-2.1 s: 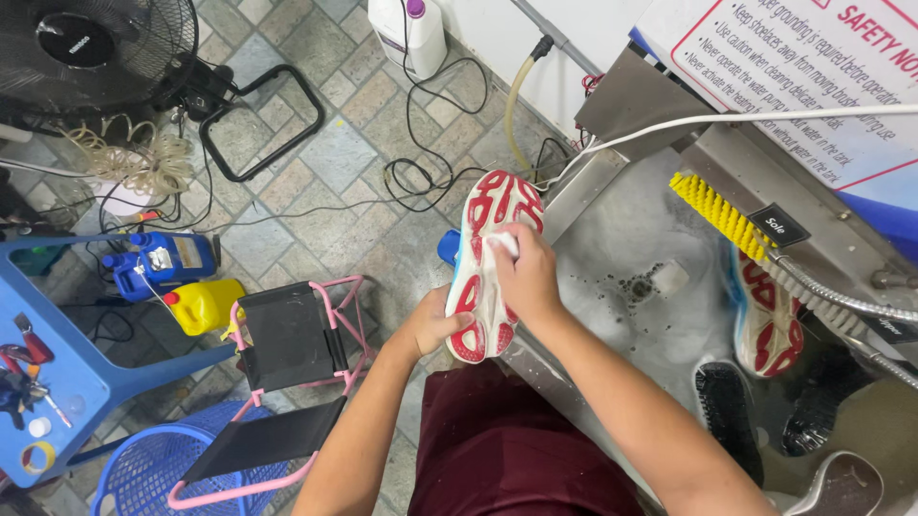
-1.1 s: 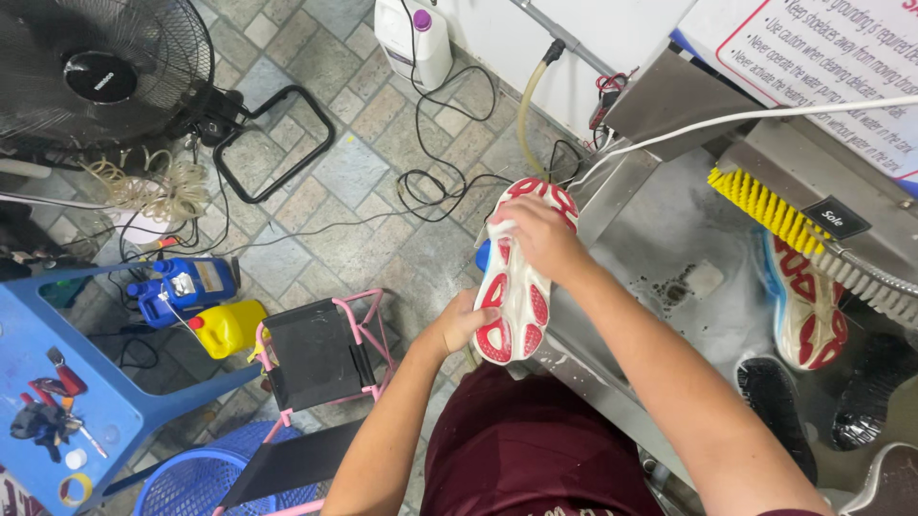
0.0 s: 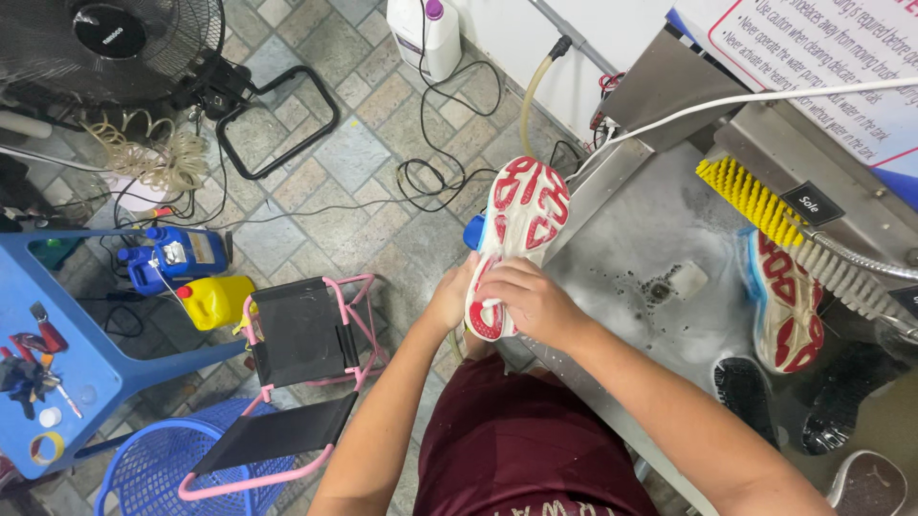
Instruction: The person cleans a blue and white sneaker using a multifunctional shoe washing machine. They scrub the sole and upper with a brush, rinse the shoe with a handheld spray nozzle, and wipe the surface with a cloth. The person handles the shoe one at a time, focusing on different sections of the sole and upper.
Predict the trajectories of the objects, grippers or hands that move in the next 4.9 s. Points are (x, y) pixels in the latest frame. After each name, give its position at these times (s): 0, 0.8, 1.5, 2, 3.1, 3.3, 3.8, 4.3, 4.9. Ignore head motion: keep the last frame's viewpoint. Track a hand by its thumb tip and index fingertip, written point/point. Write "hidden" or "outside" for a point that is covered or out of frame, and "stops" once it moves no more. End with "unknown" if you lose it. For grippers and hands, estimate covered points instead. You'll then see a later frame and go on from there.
small white sponge: (491, 305) (554, 194) (543, 237) (537, 218) (543, 209) (544, 200) (554, 200) (517, 236) (530, 266)
left hand: (472, 252)/(495, 273) (476, 252)/(498, 273) (478, 250)/(498, 274) (477, 254)/(497, 279) (482, 250)/(502, 272) (479, 246)/(502, 263) (484, 246)/(503, 271) (479, 246)/(501, 270) (521, 242)/(475, 194)
right hand: (507, 284)/(487, 283) (552, 196)/(554, 176) (536, 239)/(539, 227) (530, 221)/(538, 202) (536, 210)/(543, 201) (538, 200)/(546, 189) (556, 206)/(563, 176) (513, 254)/(515, 236) (517, 277)/(521, 259)

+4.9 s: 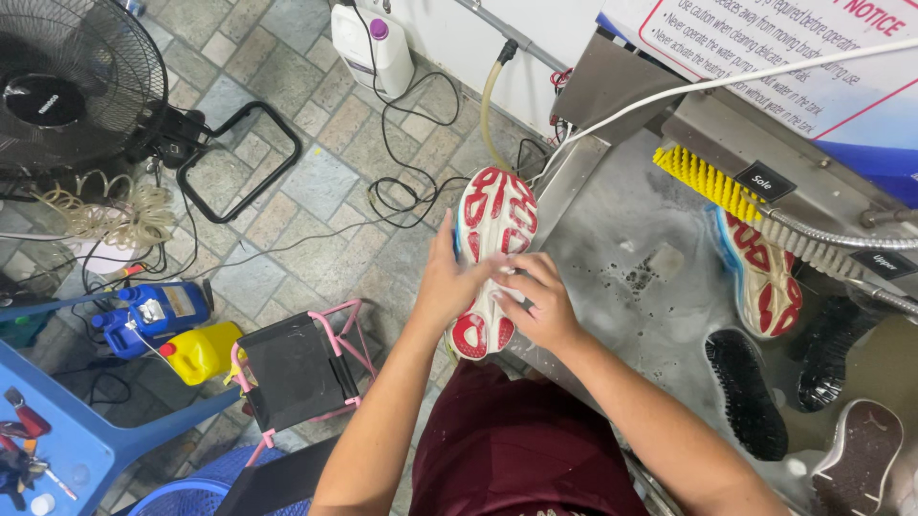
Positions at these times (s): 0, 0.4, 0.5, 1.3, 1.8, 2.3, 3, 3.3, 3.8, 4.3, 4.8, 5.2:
blue and white sneaker with red-patterned sole: (491, 261) (495, 272) (502, 271) (539, 270) (501, 243) (509, 258) (495, 287) (471, 302) (593, 274) (658, 294) (675, 294) (680, 321)
small white sponge: (508, 282) (613, 258) (624, 253) (621, 235) (612, 215) (618, 229) (685, 358) outside hidden hidden hidden hidden
left hand: (496, 258)/(444, 216) (487, 291)/(479, 228) (490, 294)/(483, 230) (522, 304)/(530, 230) (512, 289)/(534, 233) (531, 302)/(546, 255) (521, 321)/(490, 288) (441, 248)/(477, 275) (570, 259)/(589, 250) (625, 279)/(651, 281) (643, 258)/(674, 267) (639, 256)/(685, 283)
right hand: (497, 295)/(498, 277) (609, 270)/(616, 244) (618, 272)/(631, 245) (612, 245)/(630, 222) (608, 228)/(618, 205) (606, 238)/(618, 217) (703, 366)/(679, 345) outside outside outside outside (676, 350)/(676, 316)

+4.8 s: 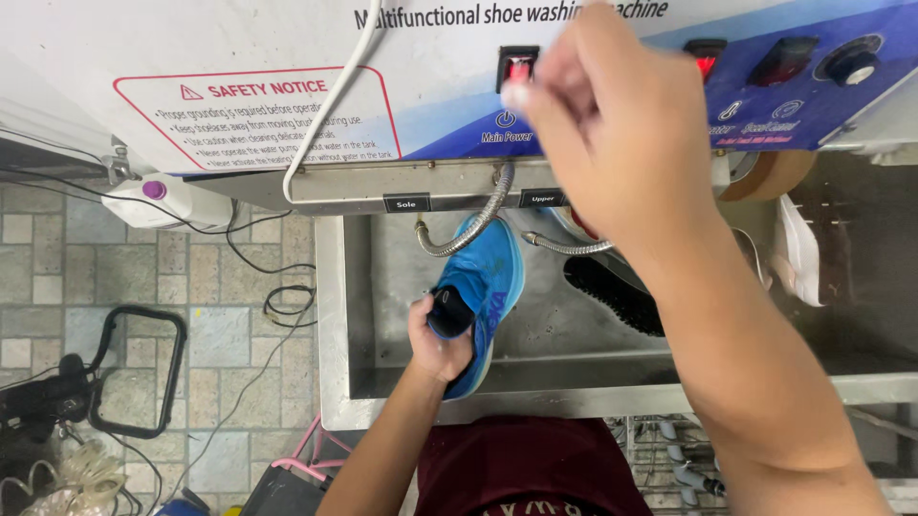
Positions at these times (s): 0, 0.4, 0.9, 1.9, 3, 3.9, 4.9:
blue and white sneaker with red-patterned sole: (478, 298) (521, 297) (540, 294) (512, 259) (529, 274) (507, 272) (524, 267)
left hand: (426, 293)/(468, 272) (449, 271)/(498, 268) (465, 316)/(474, 311) (489, 240)/(490, 215) (520, 226)/(514, 222) (538, 243)/(539, 242) (514, 220)/(523, 216)
right hand: (526, 102)/(564, 106) (531, 324)/(528, 285) (531, 307)/(571, 272) (536, 240)/(512, 243) (547, 278)/(525, 272) (533, 279)/(516, 254) (532, 270)/(538, 218)

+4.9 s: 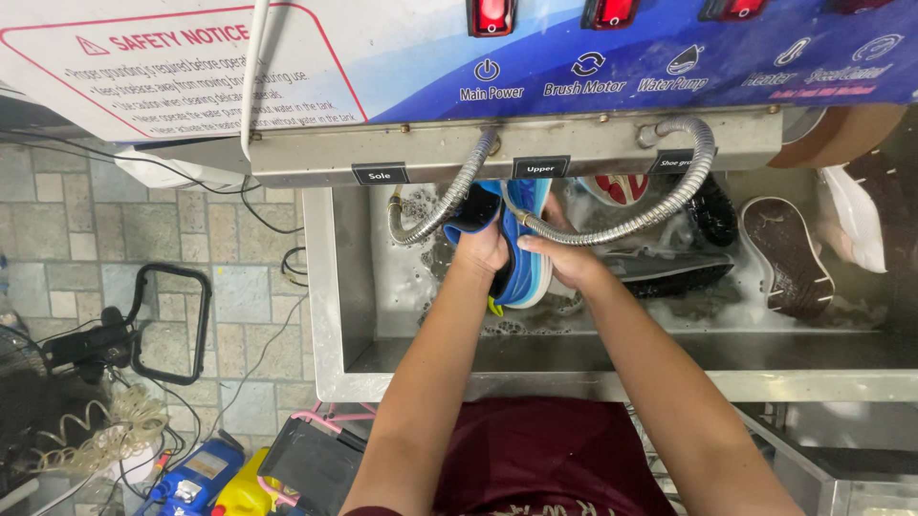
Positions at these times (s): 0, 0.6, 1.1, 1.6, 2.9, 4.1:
blue and white sneaker with red-patterned sole: (516, 241) (511, 256) (514, 240) (513, 226) (514, 277) (438, 229)
left hand: (503, 190)/(513, 184) (497, 224)/(508, 208) (520, 227)/(521, 201) (484, 265)/(470, 237) (453, 235)/(483, 229) (439, 257)/(404, 224)
right hand: (523, 244)/(530, 186) (522, 290)/(535, 216) (516, 274)/(524, 206) (537, 225)/(530, 216) (568, 269)/(536, 274) (488, 222)/(491, 192)

